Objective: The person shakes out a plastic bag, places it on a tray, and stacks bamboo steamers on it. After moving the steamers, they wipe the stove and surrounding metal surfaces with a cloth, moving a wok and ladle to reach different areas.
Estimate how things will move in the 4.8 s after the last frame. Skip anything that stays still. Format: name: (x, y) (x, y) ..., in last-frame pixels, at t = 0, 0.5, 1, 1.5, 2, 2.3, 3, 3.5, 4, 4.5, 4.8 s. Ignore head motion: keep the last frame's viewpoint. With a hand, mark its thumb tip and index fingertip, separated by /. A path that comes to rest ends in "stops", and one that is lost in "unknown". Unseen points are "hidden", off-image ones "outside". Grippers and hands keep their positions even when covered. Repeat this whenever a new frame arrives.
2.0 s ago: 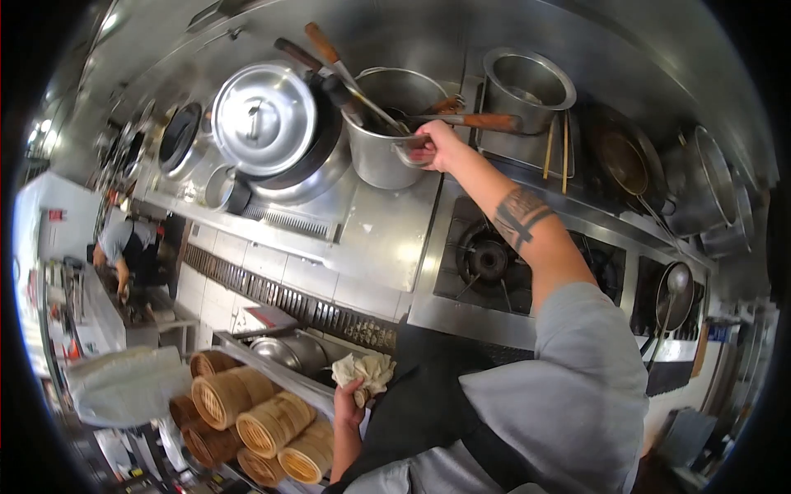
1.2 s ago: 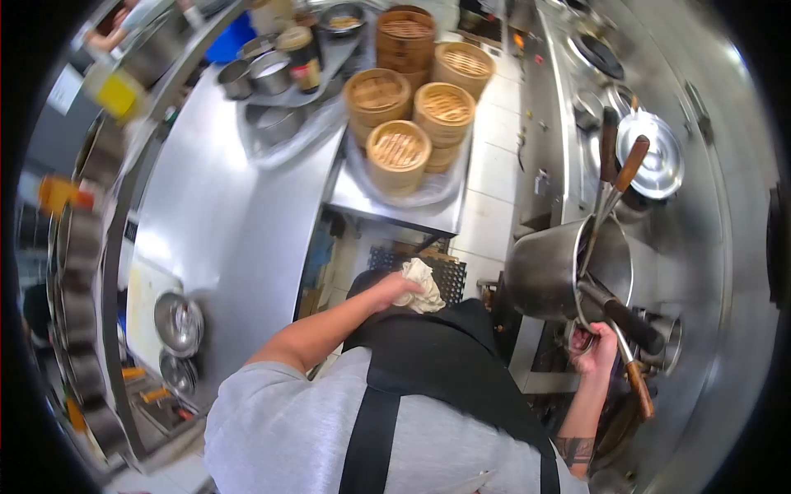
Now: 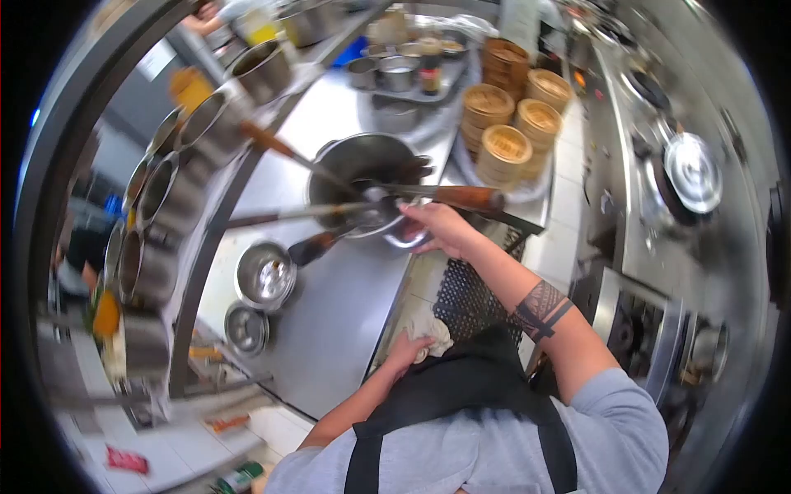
steel stockpot with utensils: (365, 185) (425, 172) (425, 172) hidden hidden hidden hidden hidden hidden hidden hidden
crumpled stained cloth: (428, 333) (540, 269) (620, 231) (656, 243) (661, 219) (651, 197) stops
off-white wiping cloth: hidden (568, 269) (662, 270) (658, 251) (658, 234) (661, 267) (704, 296) (675, 262) (705, 295) (681, 249) (643, 233)
left hand: (434, 340)/(431, 328) (544, 246)/(550, 256) (620, 209)/(627, 222) (657, 234)/(657, 242) (661, 212)/(660, 217) (647, 187)/(652, 189) (646, 189)/(649, 189) stops
right hand: (408, 208)/(409, 218) (577, 280)/(561, 271) (674, 286)/(669, 274) (660, 255)/(664, 252) (665, 241)/(661, 244) (658, 253)/(664, 266) (704, 283)/(706, 286) (670, 256)/(675, 259) (706, 280)/(705, 286) (675, 240)/(676, 241) (639, 237)/(643, 231)

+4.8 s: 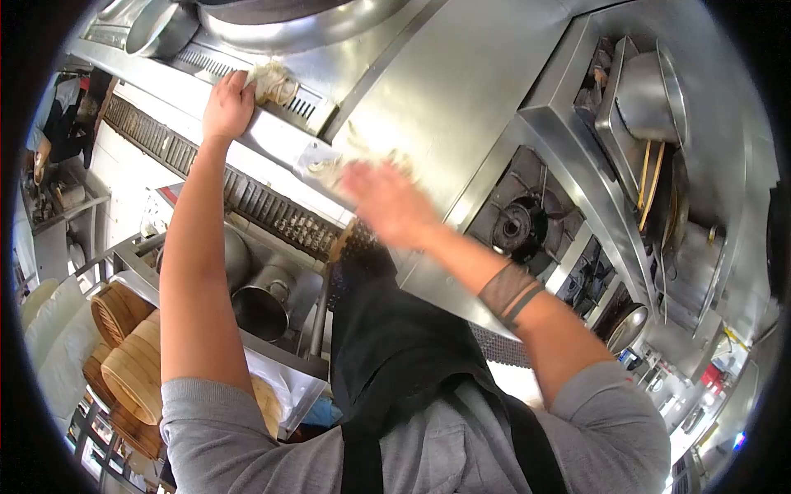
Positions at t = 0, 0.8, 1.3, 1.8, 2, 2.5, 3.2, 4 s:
off-white wiping cloth: (361, 170) (370, 164) (376, 160) (344, 150) (388, 195) (420, 170) outside (451, 21)
right hand: (368, 198)/(357, 165) (465, 72)/(475, 52) (321, 188)/(351, 150) (294, 199)/(321, 152) (358, 232)/(374, 191) (393, 192)/(414, 157) outside (443, 37)/(439, 27)

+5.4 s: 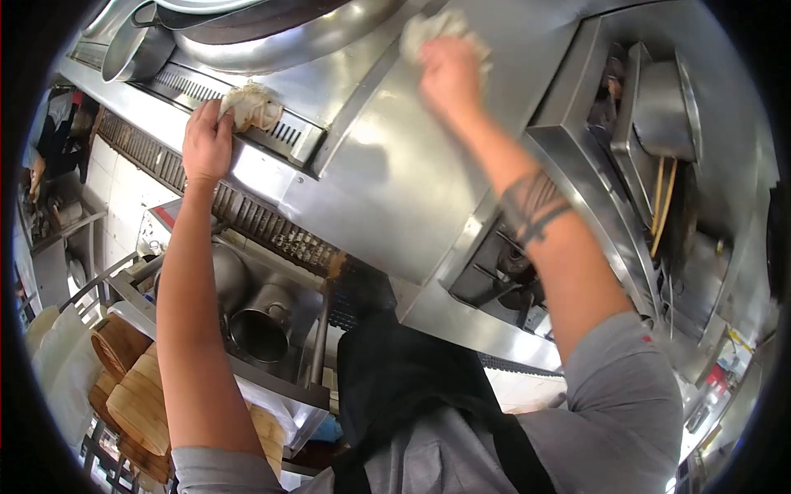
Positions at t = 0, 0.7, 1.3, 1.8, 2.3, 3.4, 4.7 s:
crumpled stained cloth: (251, 107) (252, 108) (253, 100) (252, 102) (249, 111) (269, 118) hidden
off-white wiping cloth: (445, 42) (444, 83) (559, 42) outside (352, 151) (458, 272) (619, 378)
left hand: (229, 109)/(222, 103) (231, 109)/(224, 103) (229, 106)/(222, 96) (230, 109)/(224, 100) (225, 112)/(220, 104) (253, 125)/(239, 112) (492, 412)/(487, 409)
right hand: (435, 59)/(425, 52) (422, 124)/(419, 102) (538, 30)/(566, 35) outside (322, 182)/(326, 184) (434, 303)/(455, 278) (615, 377)/(618, 375)

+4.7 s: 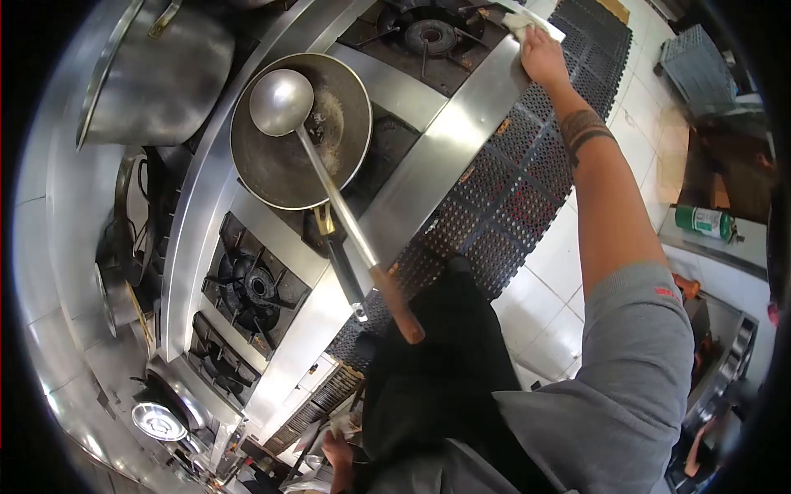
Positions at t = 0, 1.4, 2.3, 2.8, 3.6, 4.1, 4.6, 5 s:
crumpled stained cloth: hidden (368, 313) hidden hidden (282, 468) (386, 469) (403, 439) (389, 449)
off-white wiping cloth: (531, 26) (497, 78) (379, 238) (287, 351) (229, 220) (264, 230) (460, 185) (266, 322)
wok with black handle: (302, 132) (302, 132) (221, 368) (207, 381) stops
steel ladle with wooden handle: (324, 179) (321, 167) (241, 385) (220, 396) stops
left hand: (341, 431)/(335, 431) (364, 280)/(346, 269) (295, 436)/(296, 431) (262, 430)/(267, 428) (267, 463)/(269, 461) (372, 462)/(373, 458) (389, 429)/(389, 423) (382, 444)/(382, 438)
right hand: (524, 43)/(524, 29) (489, 104)/(485, 79) (391, 268)/(370, 249) (319, 363)/(291, 364) (235, 221)/(233, 219) (275, 255)/(266, 240) (452, 165)/(435, 159) (282, 306)/(273, 308)

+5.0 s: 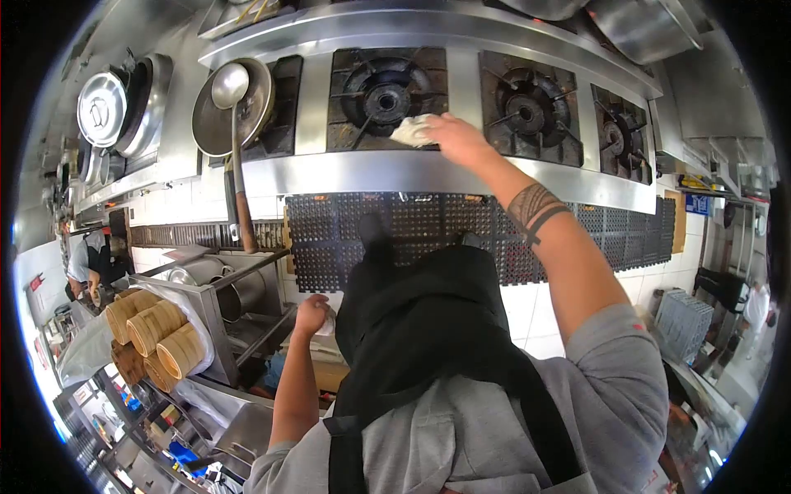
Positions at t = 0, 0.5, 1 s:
crumpled stained cloth: (325, 321) (278, 330) (275, 320)
off-white wiping cloth: (417, 130) (435, 195) (296, 160)
left hand: (326, 310)/(327, 306) (283, 314)/(285, 312) (274, 306)/(276, 302)
right hand: (452, 138)/(437, 130) (438, 169)/(433, 162) (305, 171)/(309, 169)

